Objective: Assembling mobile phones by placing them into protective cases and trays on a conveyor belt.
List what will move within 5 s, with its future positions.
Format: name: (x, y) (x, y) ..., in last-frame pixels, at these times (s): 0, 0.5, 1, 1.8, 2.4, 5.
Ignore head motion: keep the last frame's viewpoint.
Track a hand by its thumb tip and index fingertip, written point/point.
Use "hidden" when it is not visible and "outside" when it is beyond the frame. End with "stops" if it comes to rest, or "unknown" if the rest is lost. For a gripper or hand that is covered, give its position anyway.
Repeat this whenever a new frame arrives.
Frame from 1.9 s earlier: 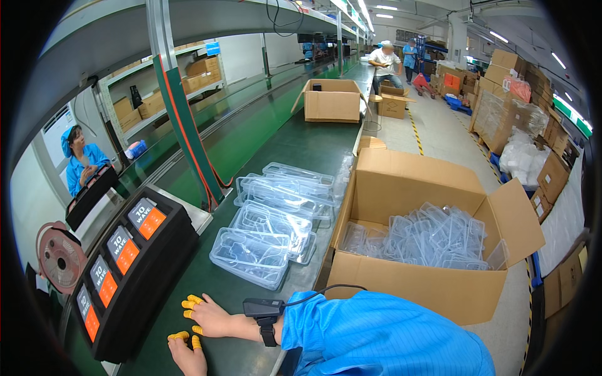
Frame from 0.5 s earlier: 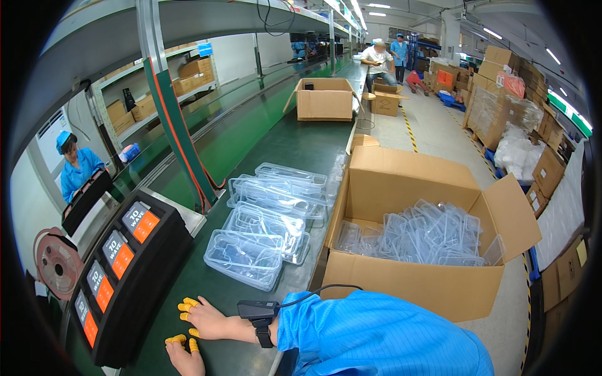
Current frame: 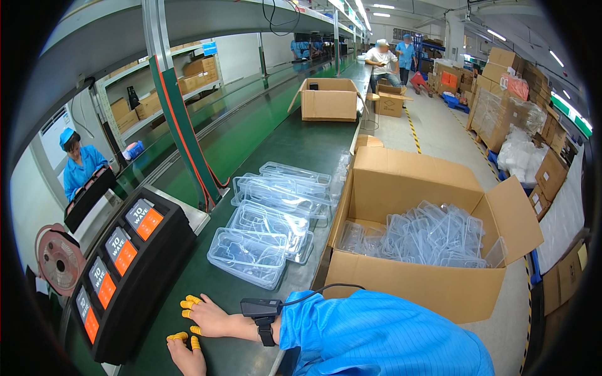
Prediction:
left hand: (193, 338)/(184, 336) (193, 343)/(184, 340) (192, 343)/(185, 340) (192, 341)/(186, 338) (191, 339)/(187, 338) (199, 328)/(193, 327)
right hand: (195, 329)/(187, 315) (195, 328)/(186, 313) (195, 311)/(190, 294) (208, 294)/(202, 280) (480, 302)/outside unknown

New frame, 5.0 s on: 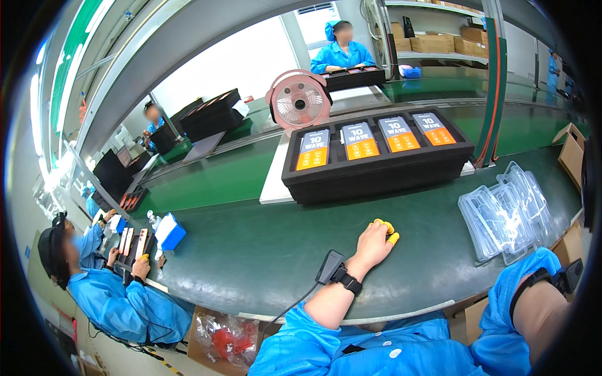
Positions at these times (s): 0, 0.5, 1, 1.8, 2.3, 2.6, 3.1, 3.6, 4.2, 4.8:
left hand: (395, 235)/(389, 231) (392, 236)/(386, 232) (394, 236)/(388, 232) (378, 239)/(375, 233) (390, 240)/(387, 227) (381, 239)/(379, 225) (380, 242)/(377, 236) (387, 244)/(383, 238) (385, 243)/(382, 236) (378, 240)/(376, 237)

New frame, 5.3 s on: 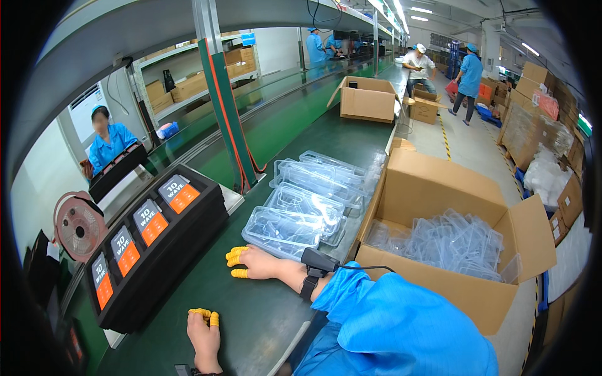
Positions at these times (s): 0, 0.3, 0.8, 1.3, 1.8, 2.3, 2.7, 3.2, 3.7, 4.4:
black foam tray: (71, 344) (71, 344) (71, 344) (71, 344) (71, 344) (71, 344) (75, 339) (74, 341) outside (154, 372)
orange smartphone: hidden hidden (75, 335) (75, 335) (75, 335) (75, 335) (75, 335) (78, 330) outside (172, 353)
orange smartphone: hidden hidden hidden hidden hidden hidden hidden hidden (94, 373) outside
left hand: (213, 318)/(207, 317) (213, 317)/(208, 317) (220, 313)/(213, 315) (200, 319)/(196, 323) (122, 362)/(108, 364) (106, 343)/(92, 342) (102, 336)/(93, 335) (96, 353)/(90, 354) outside (199, 369)/(192, 374)
right hand: (234, 274)/(230, 264) (235, 275)/(230, 265) (241, 273)/(234, 263) (243, 270)/(236, 262) (254, 262)/(247, 255) (257, 255)/(254, 250) (257, 254)/(254, 248) (252, 259)/(249, 253) (229, 270)/(229, 262) (241, 256)/(238, 247)

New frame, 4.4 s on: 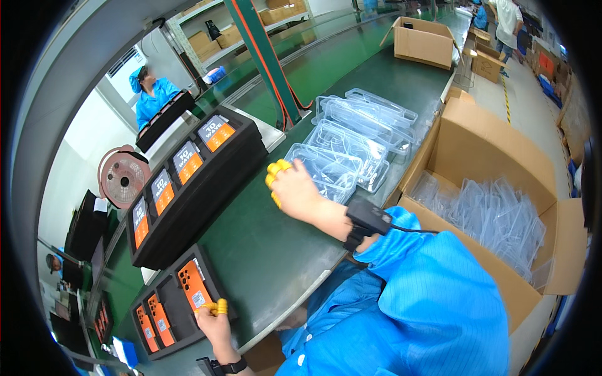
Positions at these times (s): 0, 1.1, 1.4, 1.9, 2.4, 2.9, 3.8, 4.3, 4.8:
orange smartphone: (195, 287) (195, 290) (195, 290) (195, 290) (195, 290) (195, 290) (198, 289) (246, 262) (293, 251)
clear phone case: (323, 170) (323, 170) (323, 170) (323, 170) (323, 170) (302, 153) (286, 254) (289, 244) (287, 251)
left hand: (221, 304)/(213, 309) (176, 325)/(169, 325) (177, 323)/(171, 324) (184, 326)/(178, 327) (190, 321)/(187, 328) (223, 311)/(213, 307) (194, 298)/(186, 294) (256, 278)/(250, 269) (282, 285)/(249, 258)
right hand: (276, 193)/(274, 183) (261, 321)/(245, 302) (263, 331)/(247, 309) (258, 322)/(240, 300) (307, 189)/(307, 161) (318, 171)/(317, 163) (295, 262)/(289, 251) (248, 253)/(245, 245) (304, 266)/(289, 251)

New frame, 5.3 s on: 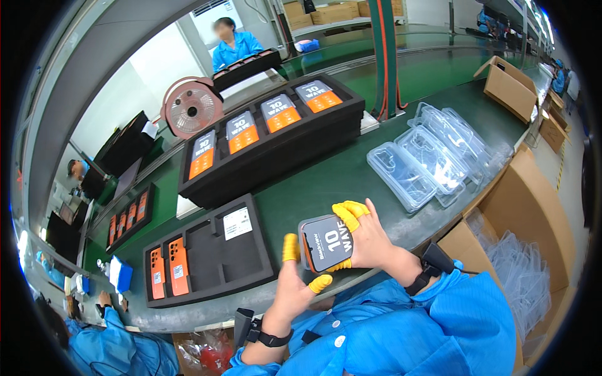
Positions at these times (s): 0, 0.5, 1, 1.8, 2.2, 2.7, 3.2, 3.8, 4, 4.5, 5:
orange smartphone: (339, 241) (329, 240) (321, 247) (297, 239) (228, 233) (238, 242) stops
orange smartphone: (179, 266) (179, 266) (179, 266) (179, 266) (179, 266) (179, 266) (180, 258) (188, 245) (291, 239) (342, 251) (323, 247)
clear phone case: (339, 243) (329, 240) (322, 247) (298, 239) (228, 233) (238, 242) stops
clear phone case: (402, 174) (402, 174) (402, 174) (402, 174) (402, 174) (401, 156) (345, 240) (345, 240) (345, 240) (344, 238) (323, 250)
left hand: (332, 278)/(293, 237) (310, 260)/(299, 251) (303, 262)/(292, 250) (305, 272)/(300, 264) (237, 263)/(239, 256) (228, 262)/(222, 259) (182, 275)/(169, 276) (179, 257)/(181, 247) (288, 258)/(283, 247) (314, 267)/(299, 223) (324, 295)/(270, 241)
right hand: (331, 264)/(334, 210) (333, 251)/(335, 216) (329, 256)/(339, 230) (293, 255)/(297, 233) (363, 194)/(375, 166) (408, 170)/(410, 159) (356, 224)/(352, 218) (336, 237)/(330, 204) (294, 234)/(293, 217) (352, 261)/(343, 238) (321, 269)/(327, 216)

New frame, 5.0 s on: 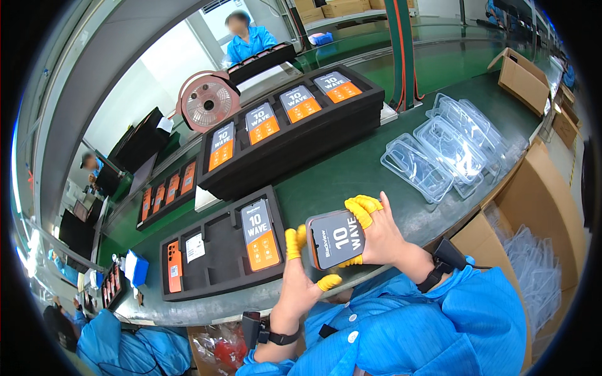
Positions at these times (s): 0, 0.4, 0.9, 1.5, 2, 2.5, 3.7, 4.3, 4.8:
orange smartphone: (344, 237) (335, 242) (331, 241) (290, 241) (286, 246) (294, 228) (195, 261) stops
orange smartphone: (174, 266) (174, 266) (174, 266) (174, 266) (174, 266) (174, 266) (176, 266) (162, 266) (342, 208)
clear phone case: (344, 240) (335, 242) (332, 241) (293, 240) (288, 245) (294, 228) (195, 261) stops
clear phone case: (418, 166) (418, 166) (418, 166) (418, 166) (418, 166) (418, 166) (416, 158) (375, 236) (393, 232)
left hand: (346, 284)/(292, 230) (318, 258)/(306, 250) (310, 257)/(302, 248) (302, 280)/(296, 261) (296, 276)/(287, 270) (293, 267)/(288, 265) (172, 281)/(167, 283) (152, 274)/(158, 273) (336, 252)/(329, 234)
right hand: (342, 259)/(348, 205) (342, 269)/(339, 206) (336, 249)/(341, 218) (282, 259)/(282, 237) (272, 262)/(276, 240) (276, 245)/(281, 226) (417, 173)/(425, 158) (374, 220)/(372, 204) (349, 198)/(347, 186)

